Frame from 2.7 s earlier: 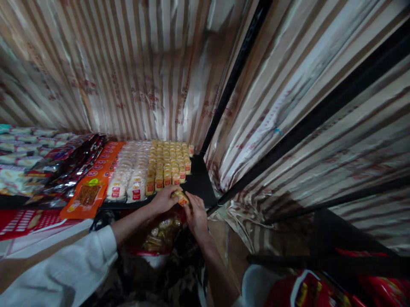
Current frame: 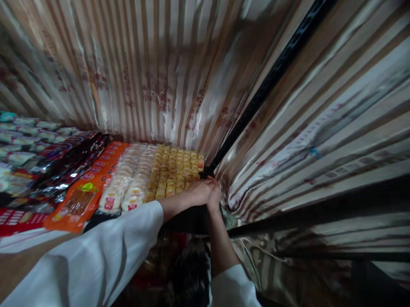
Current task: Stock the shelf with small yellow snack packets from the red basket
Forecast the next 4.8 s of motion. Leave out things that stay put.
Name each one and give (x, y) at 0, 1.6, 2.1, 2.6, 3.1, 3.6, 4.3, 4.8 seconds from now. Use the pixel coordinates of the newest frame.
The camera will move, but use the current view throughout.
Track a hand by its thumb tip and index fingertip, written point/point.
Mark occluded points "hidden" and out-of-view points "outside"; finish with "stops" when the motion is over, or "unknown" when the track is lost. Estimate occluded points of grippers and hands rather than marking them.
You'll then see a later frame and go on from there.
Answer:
small yellow snack packet: hidden hidden (145, 250) (163, 242) (194, 205) (209, 172) (204, 169) (204, 167)
right hand: (208, 185)/(207, 177) (147, 259)/(145, 249) (150, 258)/(150, 243) (172, 240)/(173, 229) (198, 212)/(199, 200) (210, 176)/(211, 172) (203, 172)/(205, 170) (204, 166)/(203, 163)

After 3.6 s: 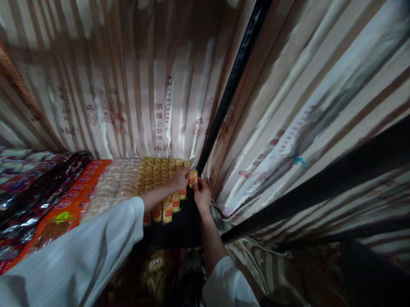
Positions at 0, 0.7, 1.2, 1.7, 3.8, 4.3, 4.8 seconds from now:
small yellow snack packet: (193, 178) (190, 176) (189, 174) (190, 172) (186, 174) stops
left hand: (187, 176)/(193, 172) (186, 178)/(188, 180) stops
right hand: (195, 182)/(196, 177) (189, 179)/(192, 175) (190, 172)/(188, 169) (194, 172)/(193, 170) (121, 272)/(116, 271) (136, 267)/(135, 265) (153, 270)/(155, 261)

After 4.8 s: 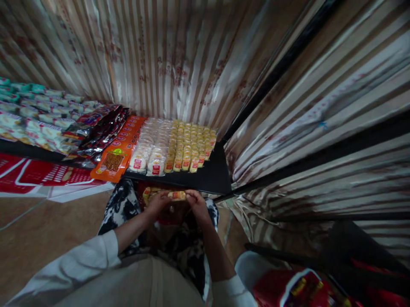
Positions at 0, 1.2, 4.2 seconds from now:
small yellow snack packet: (177, 195) (223, 155) hidden
left hand: (176, 198)/(174, 195) (224, 162)/(225, 158) unknown
right hand: (187, 195)/(186, 192) (221, 159)/(224, 154) (161, 198)/(157, 192)

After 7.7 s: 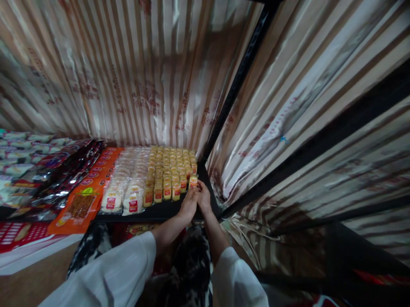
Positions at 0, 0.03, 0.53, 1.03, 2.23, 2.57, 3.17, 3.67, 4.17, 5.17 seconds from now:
small yellow snack packet: hidden hidden hidden hidden hidden hidden hidden (156, 243) (161, 242) (199, 196)
right hand: (194, 188)/(194, 181) (194, 188)/(194, 180) (192, 184)/(191, 177) (191, 185)/(194, 178) (147, 248)/(144, 244) unknown

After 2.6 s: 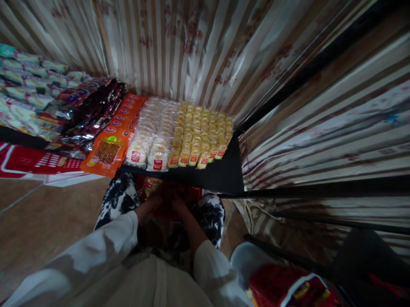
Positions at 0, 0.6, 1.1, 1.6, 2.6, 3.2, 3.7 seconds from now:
small yellow snack packet: hidden hidden (180, 200) (188, 202) (234, 172) (239, 148) (232, 146)

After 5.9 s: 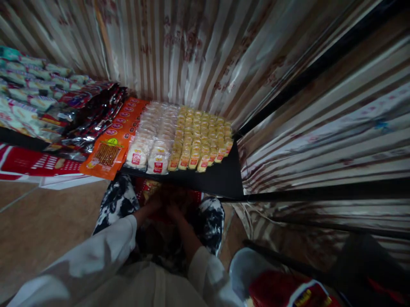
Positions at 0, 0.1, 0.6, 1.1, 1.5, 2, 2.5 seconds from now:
small yellow snack packet: hidden hidden hidden (176, 197) (210, 187) (250, 139) (251, 124)

